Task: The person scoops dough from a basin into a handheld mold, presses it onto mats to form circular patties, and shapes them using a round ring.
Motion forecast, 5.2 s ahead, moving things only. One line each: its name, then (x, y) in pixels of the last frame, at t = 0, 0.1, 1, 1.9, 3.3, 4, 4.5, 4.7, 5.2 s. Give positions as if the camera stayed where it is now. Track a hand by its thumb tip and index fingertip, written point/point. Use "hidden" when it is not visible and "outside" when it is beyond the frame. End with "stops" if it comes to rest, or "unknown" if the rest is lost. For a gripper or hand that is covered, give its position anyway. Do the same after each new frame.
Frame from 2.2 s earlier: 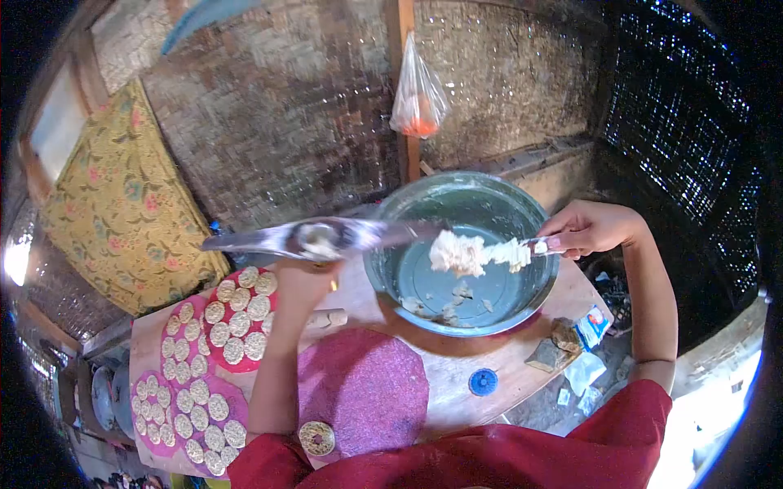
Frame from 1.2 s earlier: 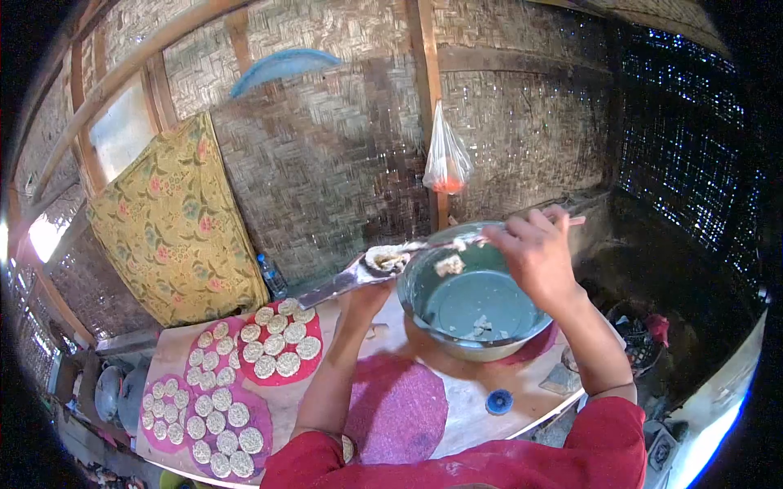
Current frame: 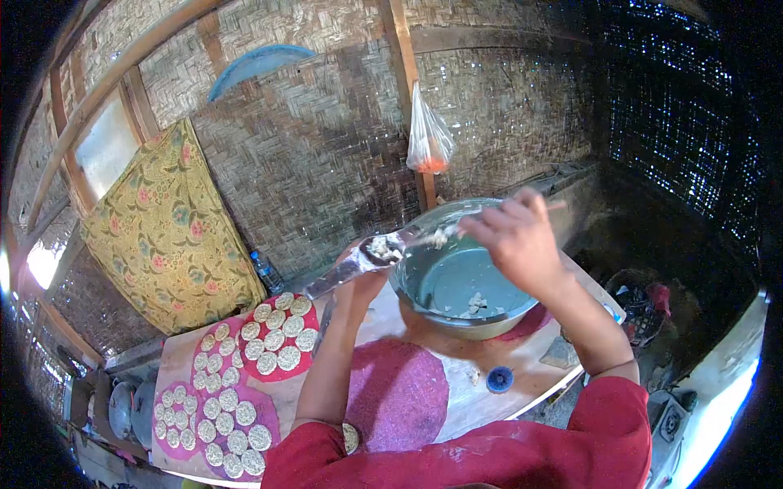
wooden-handled dough mold with brass cylinder: (379, 252) (386, 250) (334, 255) (392, 332) (255, 407) (242, 396) (250, 419) (273, 427) (264, 435)
wooden-handled plunger with white piston: (355, 313) (355, 313) (355, 313) (355, 313) hidden (344, 382) (289, 385) (293, 393) (336, 382)
thin dough spatula: (455, 229) (443, 220) (462, 270) hidden hidden hidden hidden hidden hidden
lump of white dough: (382, 248) (388, 247) (334, 254) (398, 328) (259, 404) (242, 395) hidden hidden hidden
left hand: (372, 245)/(379, 239) (398, 254)/(392, 245) (357, 262)/(337, 247) (378, 344)/(365, 327) (257, 435)/(248, 417) (254, 400)/(241, 383) (262, 434)/(264, 414) (286, 438)/(290, 429) (157, 367)/(197, 324)
right hand: (485, 242)/(468, 227) (489, 243)/(471, 223) (491, 282)/(482, 278) (422, 339)/(423, 311) (242, 407)/(237, 388) (328, 392)/(302, 420) (252, 420)/(251, 374) (260, 427)/(265, 384) (357, 452)/(351, 462)

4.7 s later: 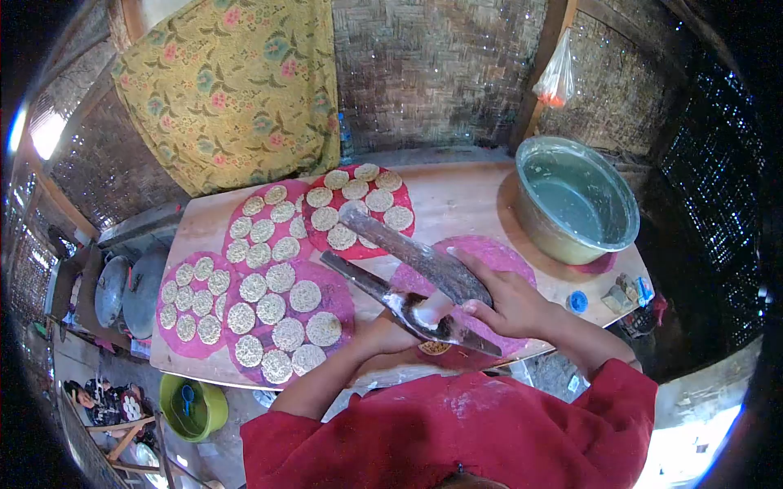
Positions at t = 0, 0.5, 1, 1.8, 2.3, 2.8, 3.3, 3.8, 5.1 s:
wooden-handled dough mold with brass cylinder: (416, 314) (464, 322) (448, 316) (349, 327) (318, 377) (322, 363) (417, 276) (414, 280) (364, 287)
wooden-handled plunger with white piston: (443, 271) (523, 262) (472, 287) (381, 332) (331, 398) (340, 386) (442, 248) (427, 262) (393, 281)
round shaping ring: (434, 344) (434, 344) (434, 344) (434, 344) (435, 327) (421, 301) (428, 264) stops
left hand: (441, 329)/(437, 317) (363, 204)/(431, 149) (381, 233)/(407, 228) (232, 252)/(255, 271) (164, 366)/(216, 394) (171, 339)/(219, 368) (341, 189)/(362, 183) (339, 214)/(356, 212) (281, 213)/(298, 227)
right hand: (466, 310)/(464, 252) (528, 342)/(487, 358) (510, 309)/(482, 333) (460, 309)/(457, 309) (448, 310)/(452, 311) (438, 291)/(441, 283) (492, 288)/(464, 304) (467, 289)/(465, 305) (451, 274)/(446, 282)

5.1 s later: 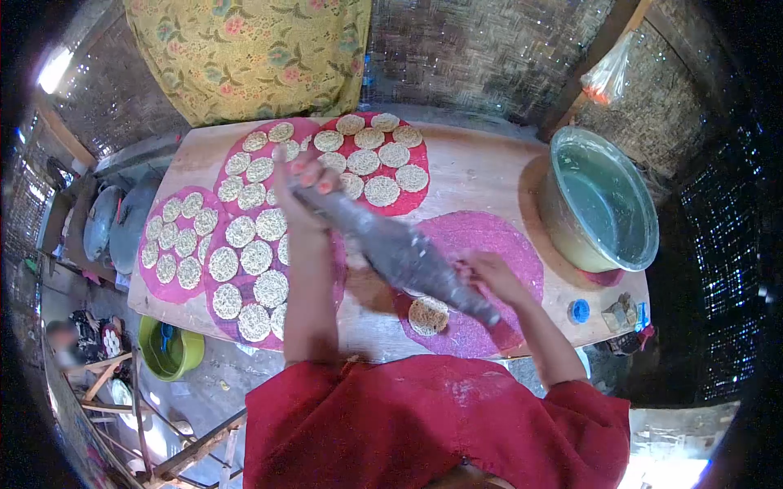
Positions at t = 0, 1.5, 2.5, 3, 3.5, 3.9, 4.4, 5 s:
wooden-handled dough mold with brass cylinder: (365, 259) (441, 228) (443, 229) (443, 231) (324, 297) (321, 325) (327, 338) (431, 340)
wooden-handled plunger with white piston: (398, 253) (453, 208) (455, 211) (451, 215) (359, 285) (353, 317) (356, 324) (459, 326)
round shaping ring: (440, 240) (440, 240) (440, 240) (440, 240) (443, 242) (447, 244) (475, 332) hidden
left hand: (279, 156)/(296, 175) (359, 150)/(386, 156) (376, 152)/(390, 163) (373, 149)/(385, 164) (219, 174)/(268, 248) (261, 214)/(305, 285) (267, 246)/(322, 277) (375, 301)/(422, 267)
right hand: (464, 257)/(455, 263) (489, 216)/(476, 243) (486, 223)/(494, 254) (484, 234)/(492, 255) (446, 264)/(452, 224) (451, 267)/(459, 227) (480, 354)/(487, 316) (488, 374)/(492, 342)

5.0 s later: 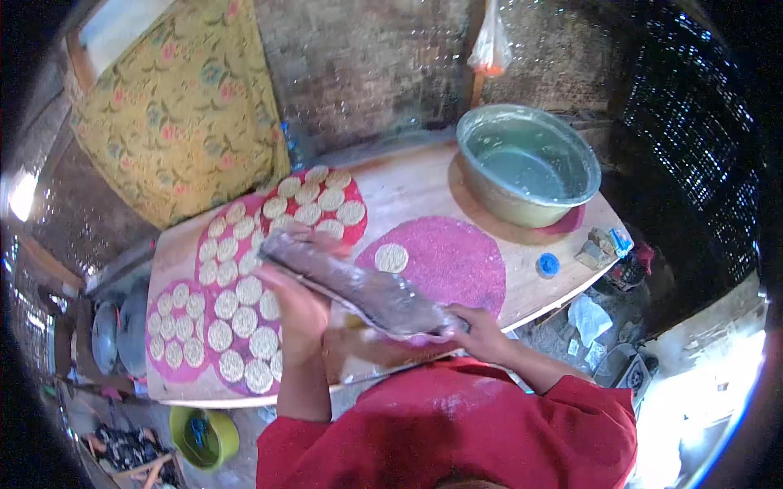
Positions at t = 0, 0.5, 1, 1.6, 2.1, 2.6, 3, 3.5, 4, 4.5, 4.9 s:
wooden-handled dough mold with brass cylinder: (361, 318) (520, 300) (510, 106) (504, 78) (493, 110) (509, 114) (515, 119) (506, 112) (572, 65) (533, 81) (541, 102)
wooden-handled plunger with white piston: (379, 300) (495, 276) (589, 116) (532, 105) (520, 125) (540, 118) (537, 117) (532, 116) (509, 108) (474, 98) (475, 109)
thin dough spatula: hidden hidden (552, 177) (541, 170) (549, 147) (552, 157) (531, 171) (574, 129) (633, 70) (627, 99) (599, 109)
lump of white dough: hidden hidden hidden (515, 196) (515, 196) (518, 191) (512, 207) (536, 157) (593, 60) (528, 86) (535, 109)
left hand: (283, 284)/(315, 257) (534, 283)/(531, 259) (516, 116)/(509, 109) (523, 85)/(512, 77) (488, 110)/(495, 102) (527, 119)/(516, 104) (530, 126)/(518, 108) (525, 114)/(510, 103) (578, 76)/(573, 54) (550, 97)/(538, 85) (547, 108)/(539, 96)
right hand: (444, 341)/(440, 314) (536, 226)/(526, 227) (585, 61)/(589, 49) (540, 193)/(539, 194) (565, 168)/(555, 169) (568, 176)/(556, 179) (538, 184)/(525, 184) (592, 142)/(579, 140) (652, 90)/(644, 78) (636, 116)/(626, 101) (615, 127)/(603, 114)

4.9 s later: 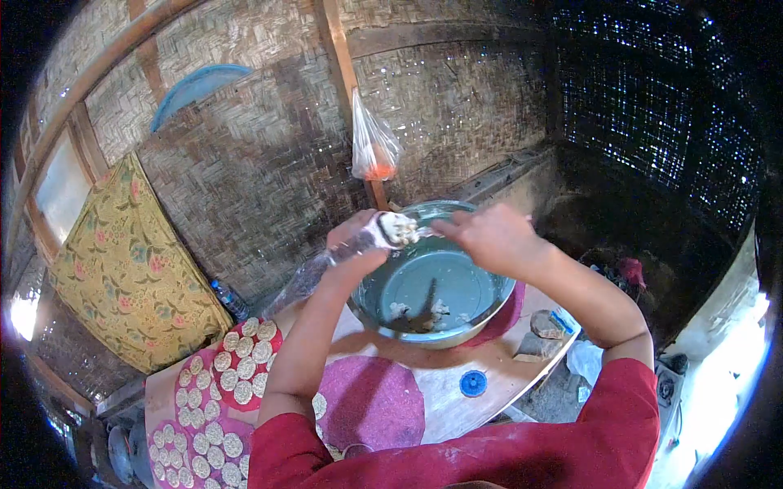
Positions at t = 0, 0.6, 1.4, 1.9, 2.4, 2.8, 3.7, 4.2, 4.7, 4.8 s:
wooden-handled dough mold with brass cylinder: (385, 232) (384, 240) (372, 228) (355, 224) (236, 242) (270, 384) (269, 454) (306, 477) (292, 461) (297, 461)
wooden-handled plunger with white piston: (300, 284) (302, 292) (306, 299) (294, 297) (321, 329) (390, 363) (323, 400) (305, 434) (285, 430) (291, 426)
thin dough spatula: (431, 231) (425, 237) (401, 206) (395, 249) (470, 306) stops
lump of white dough: (399, 229) (392, 238) (373, 224) (358, 217) (308, 310) (277, 376) hidden hidden hidden hidden
left hand: (393, 237)/(382, 223) (389, 244)/(383, 238) (378, 233)/(375, 225) (364, 229)/(348, 218) (265, 261)/(260, 251) (295, 381)/(281, 370) (279, 471)/(268, 420) (208, 395)/(240, 372) (178, 408)/(198, 369) (190, 402)/(215, 372)
right hand: (473, 235)/(451, 224) (463, 243)/(443, 234) (457, 250)/(433, 219) (431, 272)/(419, 255) (401, 316)/(388, 316) (401, 347)/(379, 379) (360, 431)/(347, 455) (372, 432)/(355, 464) (365, 425)/(349, 461) (364, 425)/(349, 461)

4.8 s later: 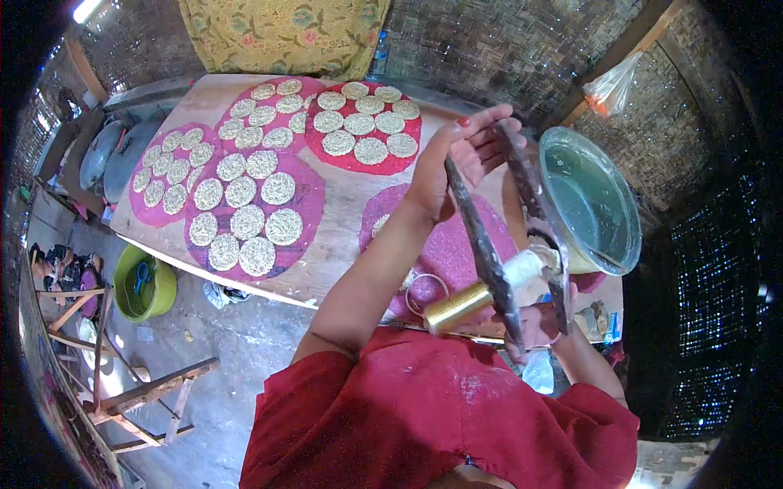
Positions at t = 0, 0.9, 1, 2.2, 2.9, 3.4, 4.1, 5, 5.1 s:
wooden-handled dough mold with brass cylinder: (489, 271) (453, 273) (456, 278) (333, 334) (319, 281) (435, 232) (433, 244) (382, 215) (302, 254)
wooden-handled plunger with white piston: (543, 232) (473, 254) (475, 260) (346, 322) (359, 285) (450, 214) (450, 231) (406, 206) (356, 252)
round shaping ring: (427, 295) (427, 295) (427, 295) (429, 294) (432, 247) (431, 249) (431, 249) (431, 249) (437, 246)
left hand: (440, 104)/(498, 107) (385, 175)/(409, 187) (386, 181)/(408, 192) (208, 197)/(246, 242) (223, 162)/(271, 200) (353, 145)/(378, 157) (369, 168)/(385, 180) (273, 96)/(304, 135) (176, 125)/(221, 196)
right hand: (561, 277)/(506, 301) (512, 297)/(502, 309) (513, 301)/(502, 314) (434, 318)/(439, 273) (446, 263)/(447, 227) (490, 224)/(472, 251) (486, 246)/(488, 271) (467, 235)/(459, 228) (440, 264)/(446, 226)

